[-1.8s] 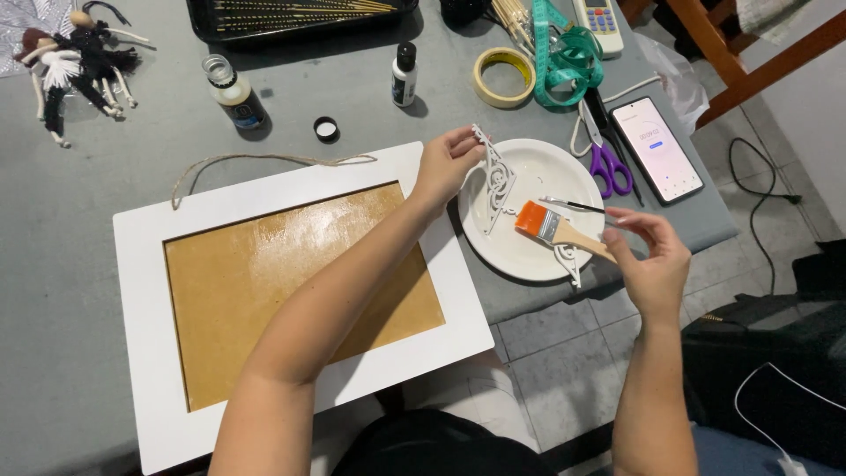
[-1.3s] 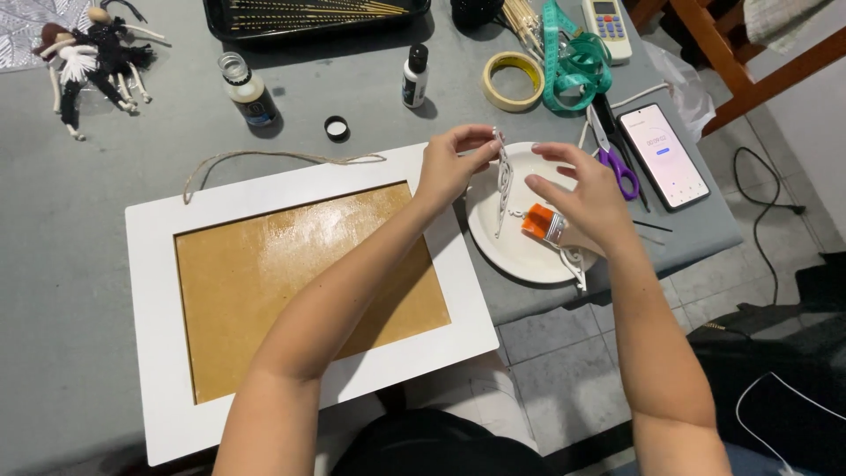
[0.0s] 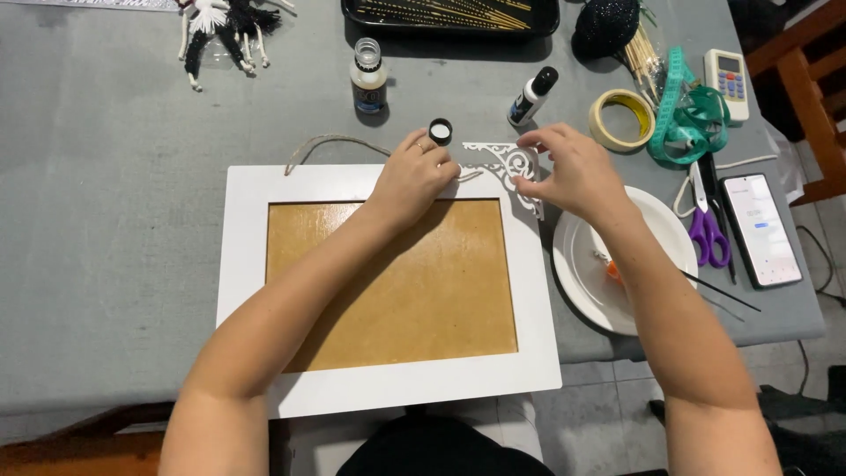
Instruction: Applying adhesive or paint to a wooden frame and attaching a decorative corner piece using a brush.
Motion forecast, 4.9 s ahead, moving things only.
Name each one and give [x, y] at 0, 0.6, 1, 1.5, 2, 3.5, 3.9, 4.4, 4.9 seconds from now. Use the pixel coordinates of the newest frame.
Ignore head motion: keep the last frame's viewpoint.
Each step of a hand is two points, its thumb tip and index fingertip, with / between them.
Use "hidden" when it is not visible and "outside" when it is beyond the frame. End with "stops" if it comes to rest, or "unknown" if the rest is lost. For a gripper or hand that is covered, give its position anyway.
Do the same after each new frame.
white ornate corner piece: [517, 163] [513, 172] [511, 172] [511, 179] stops
left hand: [452, 174]/[452, 173] [449, 183]/[451, 180] [454, 185]/[451, 182] [473, 163]/[474, 160] [468, 168]/[470, 156] [467, 168]/[471, 158] [470, 173]/[472, 160] [494, 174]/[498, 159] [496, 170]/[497, 158]
right hand: [515, 187]/[522, 145] [510, 193]/[512, 155] [510, 194]/[512, 154] [510, 197]/[514, 158] [510, 201]/[518, 156] [514, 211]/[525, 157] [515, 211]/[526, 157] [521, 213]/[532, 146] [532, 231]/[536, 161]

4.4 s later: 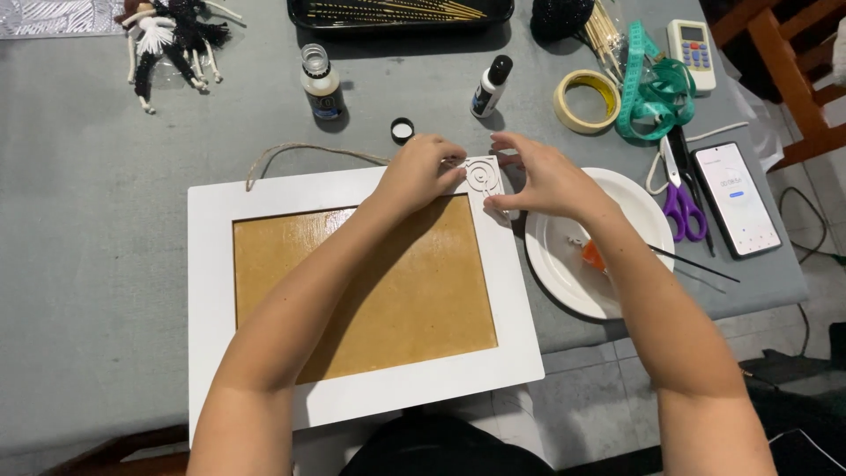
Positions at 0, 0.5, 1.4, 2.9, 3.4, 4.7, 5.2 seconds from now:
left hand: [461, 170]/[464, 154] [462, 166]/[463, 153] [461, 169]/[464, 156] [482, 160]/[483, 158] [475, 169]/[479, 156] [467, 182]/[474, 158] [464, 184]/[472, 160]
right hand: [488, 208]/[493, 138] [501, 225]/[500, 153] [499, 219]/[499, 156] [497, 161]/[495, 155] [504, 164]/[503, 158] [486, 202]/[489, 155] [505, 171]/[496, 148]

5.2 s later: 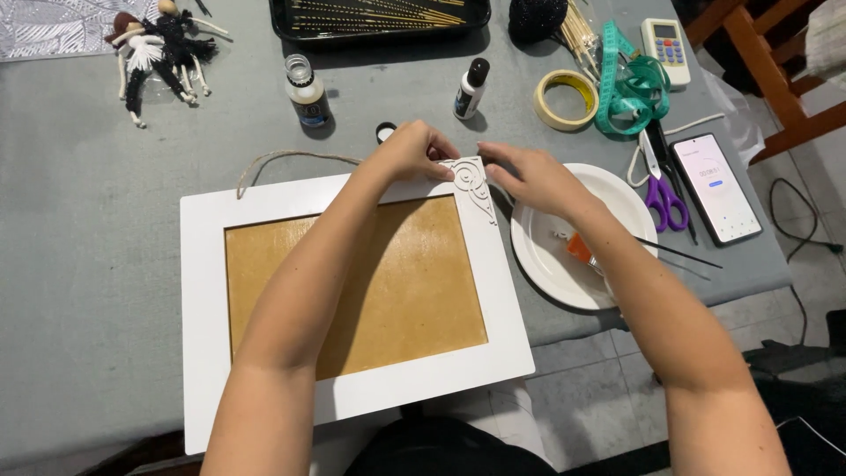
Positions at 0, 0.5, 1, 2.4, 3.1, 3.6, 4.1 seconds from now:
wide brush with orange bristles: [596, 266] [596, 266] [596, 266] [596, 266] [596, 266] [625, 271] [711, 223]
left hand: [449, 183]/[456, 160] [450, 181]/[456, 159] [449, 181]/[456, 158] [423, 184]/[428, 173] [449, 188]/[444, 171] [444, 179]/[439, 150] [418, 164]/[421, 164]
right hand: [487, 167]/[478, 146] [497, 189]/[491, 158] [492, 224]/[491, 184] [472, 210]/[462, 180] [558, 202]/[555, 171] [657, 310]/[656, 278] [750, 211]/[758, 205]

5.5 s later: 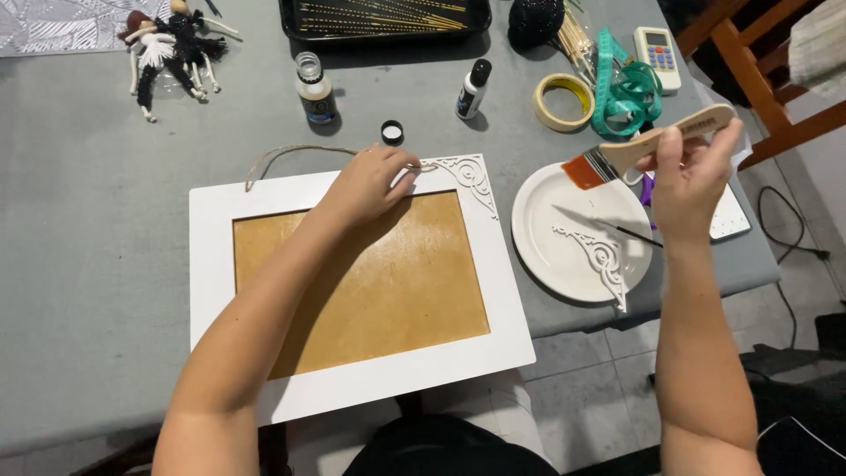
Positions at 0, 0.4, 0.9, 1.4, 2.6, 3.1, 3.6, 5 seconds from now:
wide brush with orange bristles: [636, 149] [512, 126] [448, 104] [427, 102] [429, 102] [449, 102] [474, 106] [495, 138]
left hand: [413, 178]/[417, 164] [399, 177]/[403, 175] [405, 173]/[400, 175] [403, 177]/[398, 180] [406, 176]/[400, 177] [405, 176]/[399, 175] [398, 167]/[394, 155] [134, 190]/[172, 201]
right hand: [669, 128]/[693, 113] [539, 104]/[547, 95] [459, 87]/[472, 81] [434, 88]/[446, 79] [437, 88]/[449, 78] [457, 89]/[471, 78] [489, 82]/[516, 77] [508, 118]/[527, 113]

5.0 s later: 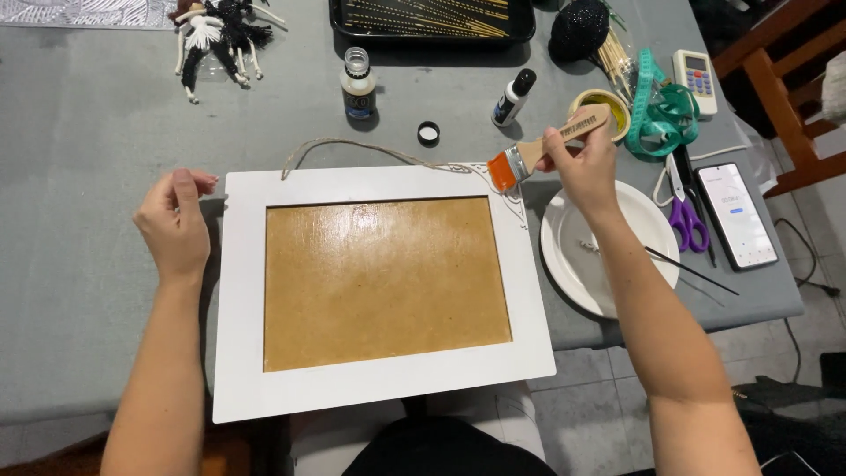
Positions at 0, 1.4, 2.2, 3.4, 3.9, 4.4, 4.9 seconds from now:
wide brush with orange bristles: [541, 149] [559, 156] [572, 170] [590, 185] [725, 203] [739, 235] [658, 197]
left hand: [180, 171]/[212, 185] [185, 173]/[215, 187] [186, 171]/[216, 186] [185, 170]/[216, 185] [431, 231]/[433, 210] [495, 230]/[495, 218] [390, 225]/[394, 200]
right hand: [549, 130]/[569, 126] [568, 138]/[588, 132] [584, 152]/[604, 147] [605, 172]/[626, 169] [754, 193]/[783, 198] [769, 228]/[797, 234] [614, 224]/[598, 198]

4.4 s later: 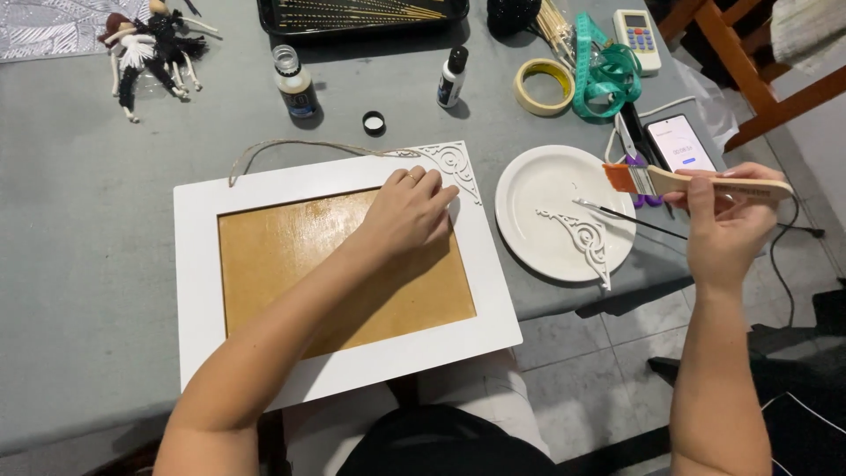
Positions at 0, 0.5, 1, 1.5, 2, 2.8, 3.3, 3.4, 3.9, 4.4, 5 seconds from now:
wide brush with orange bristles: [674, 182] [589, 155] [527, 174] [523, 177] [523, 177] [600, 157] [557, 107] [520, 99] [501, 101] [503, 99] [496, 97]
left hand: [445, 210]/[443, 199] [337, 218]/[336, 193] [171, 193]/[171, 181] [163, 201]/[162, 193] [166, 203]/[165, 194] [331, 164]/[324, 134] [417, 175]/[420, 142] [413, 174]/[414, 144] [396, 157]/[399, 148] [401, 168]/[400, 164] [404, 165]/[389, 162]
right hand: [700, 172]/[727, 174] [553, 188]/[534, 164] [527, 208]/[485, 205] [524, 214]/[485, 206] [524, 214]/[487, 207] [554, 193]/[572, 197] [488, 171]/[500, 125] [460, 164]/[476, 125] [456, 189]/[467, 142] [447, 183]/[470, 139] [437, 179]/[469, 141]

